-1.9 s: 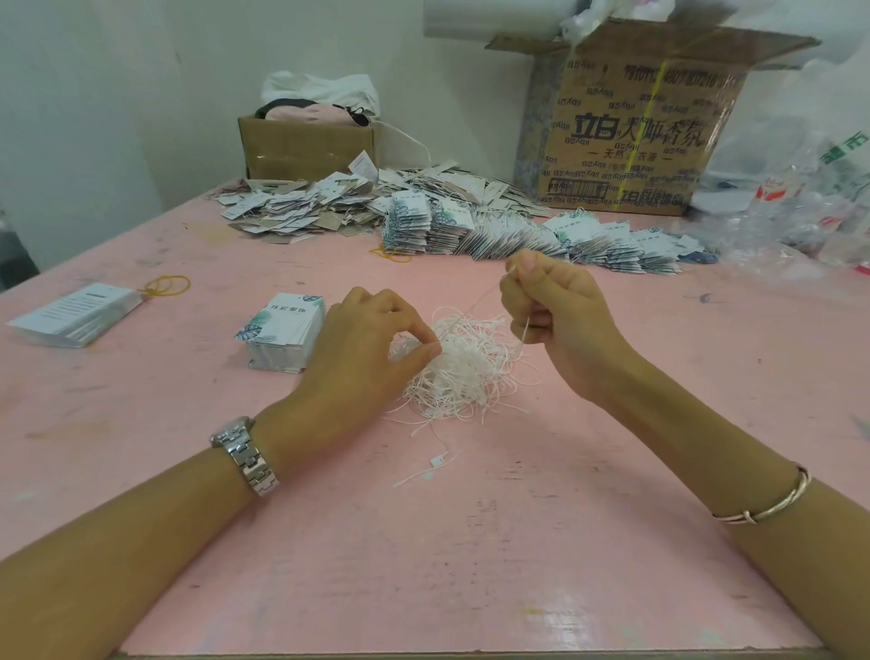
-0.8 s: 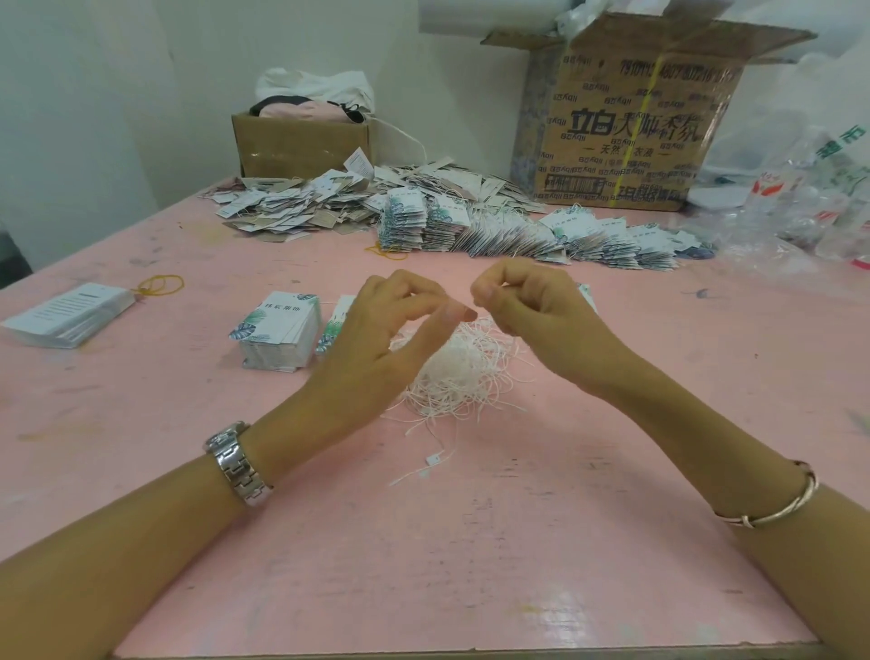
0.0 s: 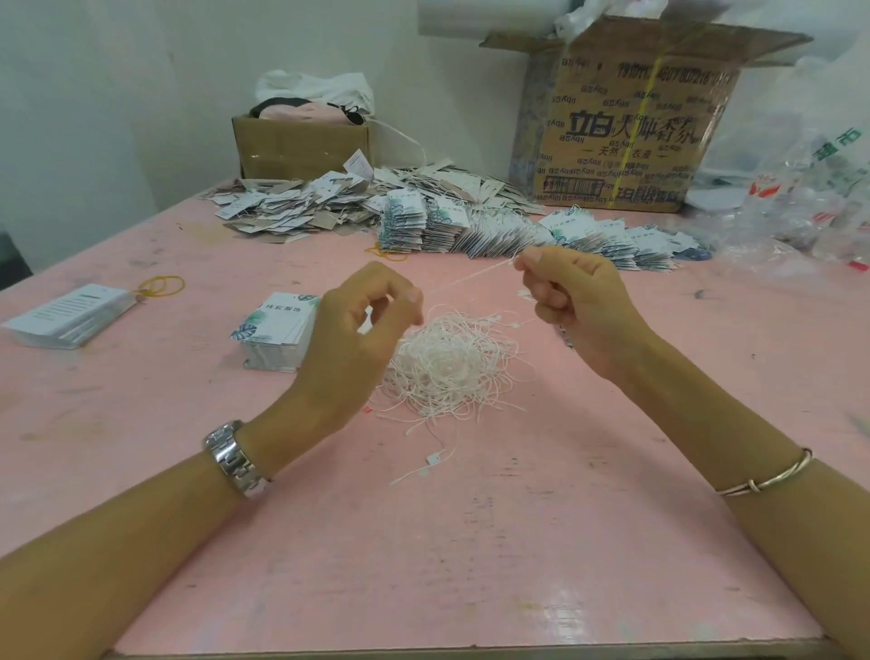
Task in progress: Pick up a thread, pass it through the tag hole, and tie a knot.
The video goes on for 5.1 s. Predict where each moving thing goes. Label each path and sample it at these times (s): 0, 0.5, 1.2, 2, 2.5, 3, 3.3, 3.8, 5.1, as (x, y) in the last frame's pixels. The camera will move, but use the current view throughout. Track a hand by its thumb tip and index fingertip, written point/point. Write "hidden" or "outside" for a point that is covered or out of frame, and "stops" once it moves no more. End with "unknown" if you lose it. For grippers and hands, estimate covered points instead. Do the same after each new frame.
white thread with plastic clasp: (469, 276) (527, 314) (464, 334) (529, 379) (531, 383) (530, 387) (527, 396) (528, 407) (539, 412)
white tag with green circle print: (352, 323) (352, 323) (352, 323) (352, 323) (365, 325) (373, 314) (369, 249) (432, 303) (432, 327)
left hand: (421, 295)/(420, 324) (499, 394)/(482, 408) (466, 328)/(467, 310) (400, 386)/(380, 332) (380, 346)/(379, 335) (375, 293)/(361, 312) (372, 249)/(368, 258) (466, 357)/(442, 343) (267, 293)/(221, 315)
right hand: (522, 254)/(518, 273) (560, 220)/(548, 249) (459, 319)/(473, 344) (460, 324)/(458, 327) (453, 327)/(460, 330) (456, 322)/(461, 329) (458, 311)/(463, 322) (463, 311)/(460, 319) (463, 318)/(465, 324)

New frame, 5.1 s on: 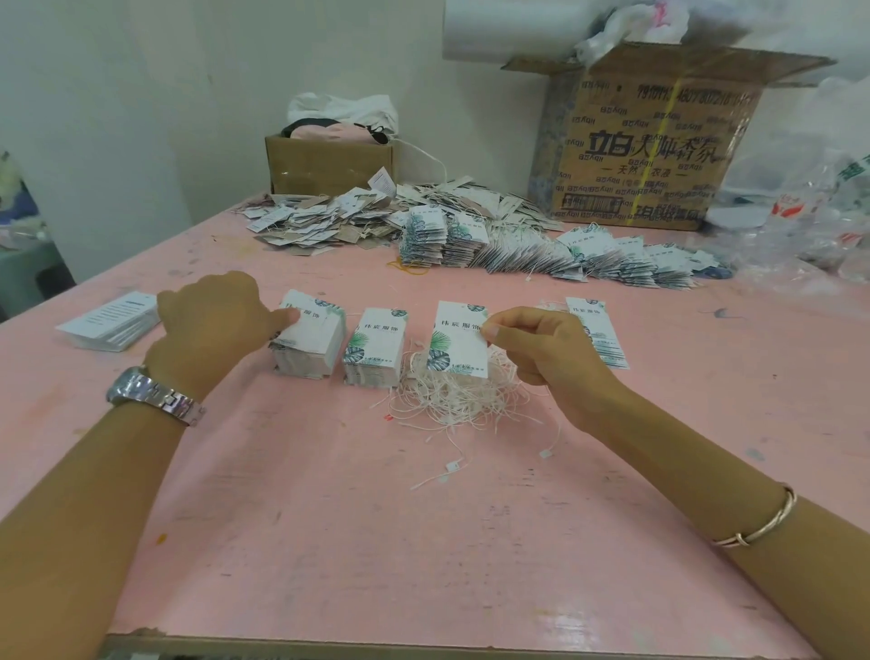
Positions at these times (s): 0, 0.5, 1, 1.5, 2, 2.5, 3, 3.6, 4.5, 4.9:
white thread with plastic clasp: (556, 425) (555, 422) (550, 428) (551, 435) (548, 438) (544, 429) (544, 428) (541, 429) (533, 424) (485, 335)
white tag with palm leaf print: (310, 323) (354, 269) (451, 334) (453, 336) (448, 340) (457, 340) (473, 362) (469, 371) (455, 396) (452, 394)
left hand: (297, 303)/(254, 323) (344, 252)/(346, 267) (435, 320)/(429, 337) (446, 325)/(434, 335) (442, 310)/(439, 318) (449, 312)/(448, 314) (470, 330)/(471, 333) (473, 327)/(468, 317) (472, 336)/(464, 333) (453, 332)/(448, 335)
right hand: (483, 331)/(485, 337) (486, 330)/(486, 331) (476, 327)/(479, 327) (473, 337)/(474, 339) (473, 336)/(471, 339) (499, 303)/(504, 305) (493, 323)/(492, 314) (481, 332)/(475, 329) (479, 344)/(469, 346) (502, 340)/(500, 346)

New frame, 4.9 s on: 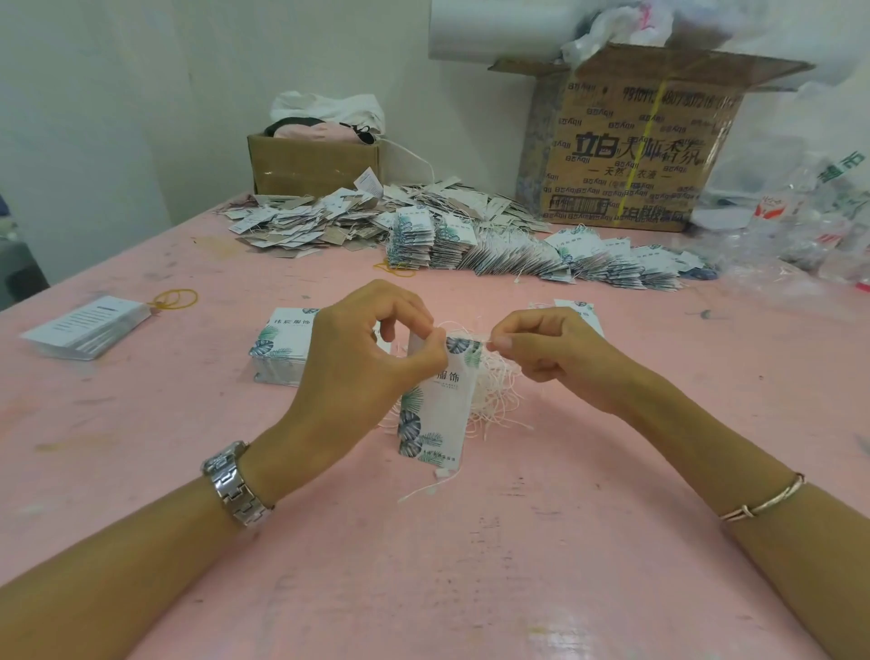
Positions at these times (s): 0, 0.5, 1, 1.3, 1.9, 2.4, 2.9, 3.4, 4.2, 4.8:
white thread with plastic clasp: (473, 340) (482, 334) (489, 332) (473, 332) (473, 331) (466, 333) (464, 331) (462, 336) (454, 342) (449, 341)
white tag with green circle print: hidden (478, 372) (455, 392) (450, 396) (448, 401) (453, 403) (453, 402) (447, 406) stops
left hand: (441, 338)/(435, 342) (439, 332)/(428, 332) (432, 311)/(429, 323) (441, 319)/(443, 316) (457, 330)/(459, 335) (461, 337)/(460, 339) (456, 334)/(457, 335) (462, 339)/(461, 341) (449, 345)/(453, 348) (445, 348)/(447, 352)
right hand: (490, 345)/(489, 351) (513, 331)/(505, 331) (519, 322)/(514, 320) (509, 314)/(494, 311) (490, 322)/(481, 321) (471, 331)/(469, 332) (472, 330)/(471, 329) (469, 335)/(465, 342) (459, 345)/(457, 346) (452, 344)/(455, 346)

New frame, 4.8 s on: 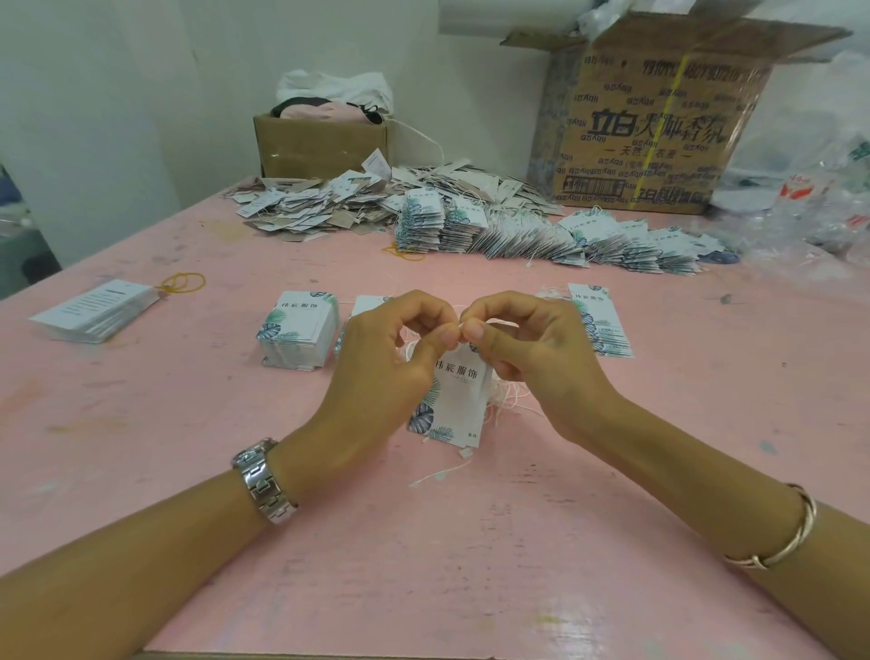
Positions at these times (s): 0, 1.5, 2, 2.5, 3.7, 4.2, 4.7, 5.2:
white thread with plastic clasp: (459, 325) (386, 277) (402, 265) (553, 295) stops
white tag with green circle print: (453, 392) (438, 317) hidden hidden hidden hidden hidden hidden
white tag with palm leaf print: hidden (431, 374) (480, 319) (590, 297) (597, 314) (607, 304) stops
white thread with plastic clasp: hidden hidden hidden hidden hidden hidden (453, 333) (456, 311)
left hand: (456, 331)/(457, 336) (355, 234)/(367, 244) (370, 254)/(381, 257) (426, 278)/(426, 277) (443, 291)/(443, 294) (450, 309)/(451, 315) (449, 323)/(452, 329) (432, 281)/(441, 304)
right hand: (463, 327)/(466, 330) (445, 350)/(460, 308) (497, 315)/(490, 299) (602, 287)/(602, 279) (611, 306)/(612, 303) (500, 311)/(496, 310) (454, 340)/(455, 342) (468, 315)/(468, 337)

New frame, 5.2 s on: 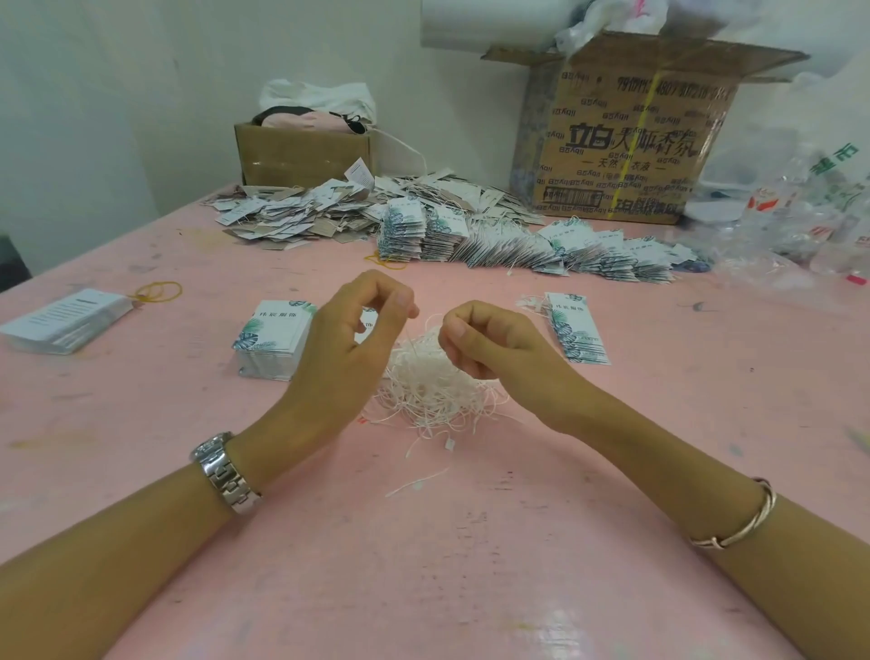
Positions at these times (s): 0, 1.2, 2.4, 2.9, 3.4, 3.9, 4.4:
white thread with plastic clasp: (432, 320) (535, 291) (485, 342) (451, 332) (449, 326) (464, 319) (469, 312)
white tag with green circle print: (367, 323) (367, 323) (367, 323) (367, 323) (367, 323) (349, 336) (382, 296)
left hand: (408, 290)/(417, 313) (451, 354)/(442, 353) (473, 362)/(470, 349) (457, 339)/(451, 333) (408, 321)/(387, 294) (370, 366)/(360, 331) (394, 285)/(383, 290)
right hand: (444, 324)/(444, 346) (545, 242)/(541, 283) (464, 318)/(475, 314) (455, 320)/(454, 340) (461, 336)/(451, 339) (467, 320)/(458, 328) (474, 301)/(468, 317)

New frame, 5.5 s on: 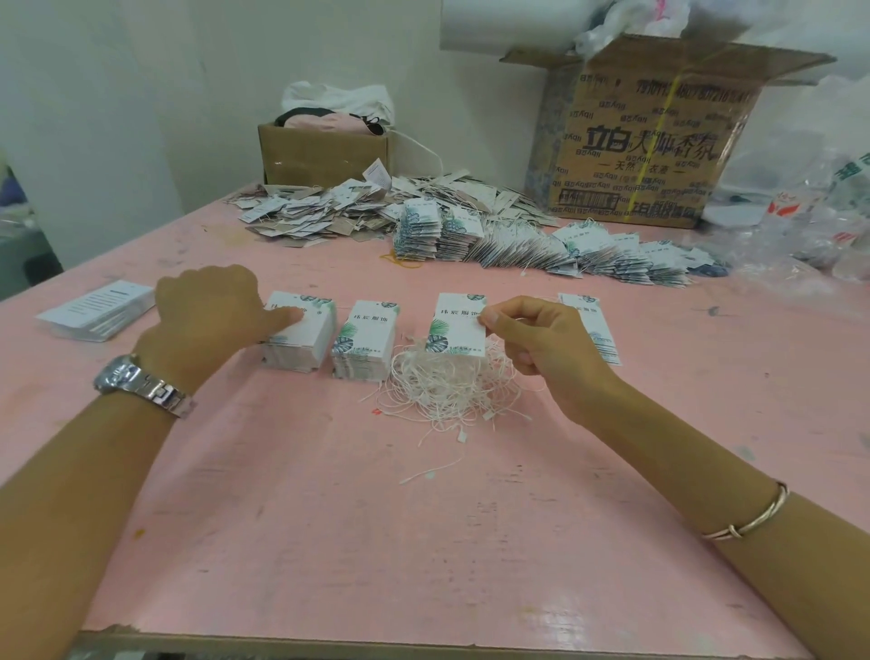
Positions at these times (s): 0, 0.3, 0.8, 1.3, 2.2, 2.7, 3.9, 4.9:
white thread with plastic clasp: hidden hidden hidden hidden hidden (497, 291) (471, 308) (484, 325)
white tag with green circle print: (457, 324) (454, 326) (463, 331) (436, 371) hidden hidden hidden hidden
white tag with palm leaf print: (299, 318) (286, 298) (429, 304) (432, 314) (438, 328) (447, 331) (449, 364) (439, 364)
left hand: (299, 303)/(242, 323) (267, 255)/(246, 292) (412, 286)/(403, 309) (421, 291)/(419, 298) (428, 297)/(426, 296) (436, 299)/(435, 298) (462, 313)/(468, 300) (446, 305)/(440, 307)
right hand: (484, 312)/(481, 323) (480, 316)/(481, 326) (471, 316)/(471, 320) (457, 331)/(458, 336) (462, 330)/(463, 337) (496, 295)/(491, 300) (473, 326)/(464, 327) (493, 323)/(496, 334)

